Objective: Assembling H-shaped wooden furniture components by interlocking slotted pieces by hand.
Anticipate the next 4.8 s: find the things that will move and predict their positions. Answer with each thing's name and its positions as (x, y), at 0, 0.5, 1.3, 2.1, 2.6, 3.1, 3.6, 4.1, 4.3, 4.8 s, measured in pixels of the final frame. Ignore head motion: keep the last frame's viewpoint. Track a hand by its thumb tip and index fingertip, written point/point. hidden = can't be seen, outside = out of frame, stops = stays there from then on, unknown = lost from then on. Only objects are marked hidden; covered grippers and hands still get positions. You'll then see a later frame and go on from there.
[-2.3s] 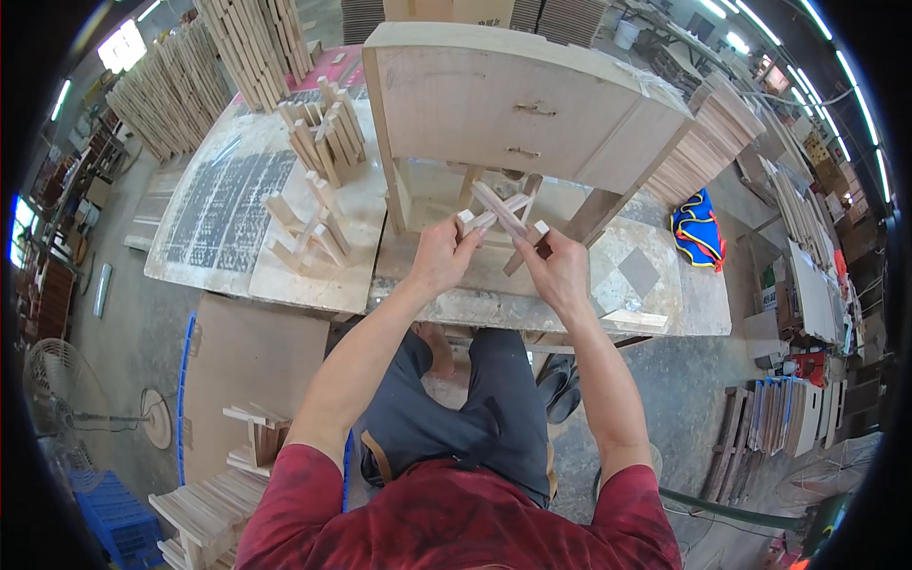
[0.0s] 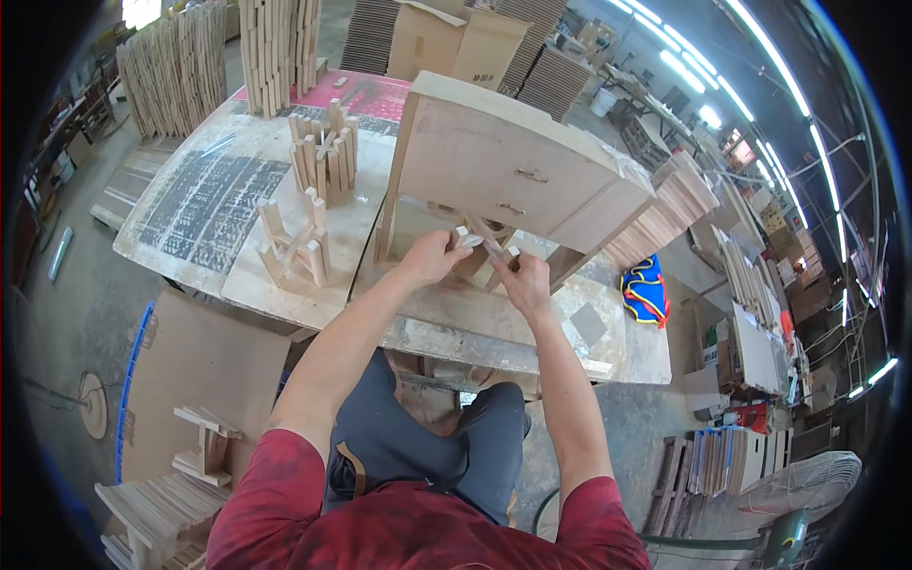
cross-shaped wooden frame assembly: (486, 238) (479, 247) (389, 293) (316, 219) (313, 225) (307, 243) (307, 249) (303, 257) (319, 252) (314, 254)
nested stack of wooden cross frames: (295, 244) (295, 244) (295, 244) (295, 244) (297, 252) (294, 250) (298, 243) (297, 246) (316, 241) (314, 247)
left hand: (467, 248)/(448, 254) (458, 261)/(440, 265) (311, 306)/(331, 323) (314, 286)/(264, 249) (313, 277)/(271, 254) (311, 279)/(270, 253) (300, 281)/(278, 254) (289, 281)/(273, 267) (306, 281)/(286, 263) (301, 284)/(282, 265)
right hand: (494, 260)/(509, 266) (485, 281)/(499, 281) (429, 320)/(426, 303) (333, 225)/(333, 214) (331, 228)/(343, 229) (334, 240)/(344, 234) (322, 229)/(330, 234) (306, 271)/(324, 243) (316, 281)/(342, 249) (320, 283)/(346, 246)

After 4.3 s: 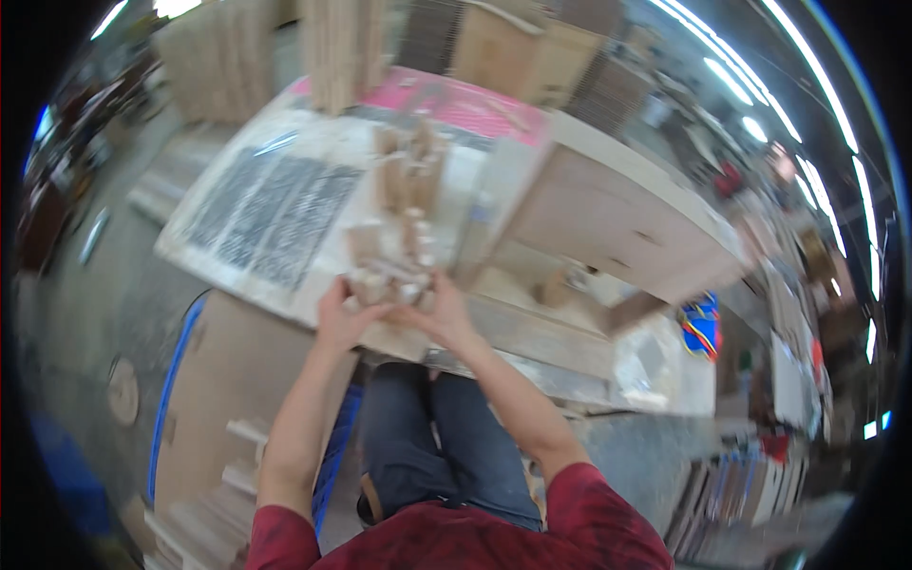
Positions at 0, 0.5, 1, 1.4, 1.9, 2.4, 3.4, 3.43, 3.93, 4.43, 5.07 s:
cross-shaped wooden frame assembly: (392, 274) (386, 275) (396, 258) (379, 246) (350, 249) (350, 249) (350, 249) (350, 249) hidden hidden hidden
nested stack of wooden cross frames: (389, 262) (384, 266) (395, 249) (383, 228) (348, 243) (348, 243) (348, 243) (348, 243) hidden hidden hidden
left hand: (382, 307)/(358, 286) (375, 310)/(353, 287) (379, 298)/(355, 280) (367, 288)/(335, 264) (310, 414)/(312, 415) (387, 364)/(383, 365) (389, 350)/(383, 325) (388, 350)/(382, 325) (401, 340)/(393, 317) (407, 334)/(401, 315) (546, 419)/(543, 404)
right hand: (395, 309)/(419, 275) (396, 309)/(424, 272) (400, 298)/(420, 265) (386, 282)/(404, 257) (495, 397)/(502, 385) (586, 403)/(575, 404) (570, 383)/(571, 387) (569, 384)/(571, 389) (562, 383)/(563, 383) (561, 403)/(563, 405) outside

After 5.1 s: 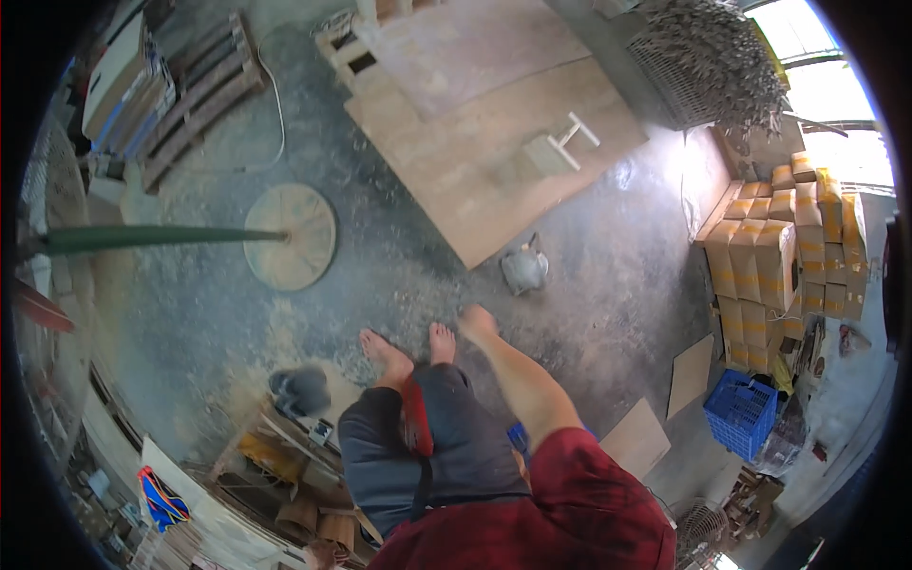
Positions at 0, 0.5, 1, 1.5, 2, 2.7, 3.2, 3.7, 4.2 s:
left hand: (329, 522)/(329, 530) (341, 468)/(348, 480) (509, 361)/(507, 381) (619, 243)/(621, 258) (674, 289)/(675, 296) (678, 236)/(672, 242) (710, 155)/(708, 166) (456, 23)/(451, 31) (457, 22)/(459, 26)
right hand: (473, 315)/(478, 312) (615, 372)/(613, 375) (681, 267)/(673, 267) (728, 221)/(726, 228) (682, 84)/(678, 87) (621, 1)/(624, 14) (593, 8)/(597, 21) (643, 49)/(647, 59) (632, 20)/(640, 29)

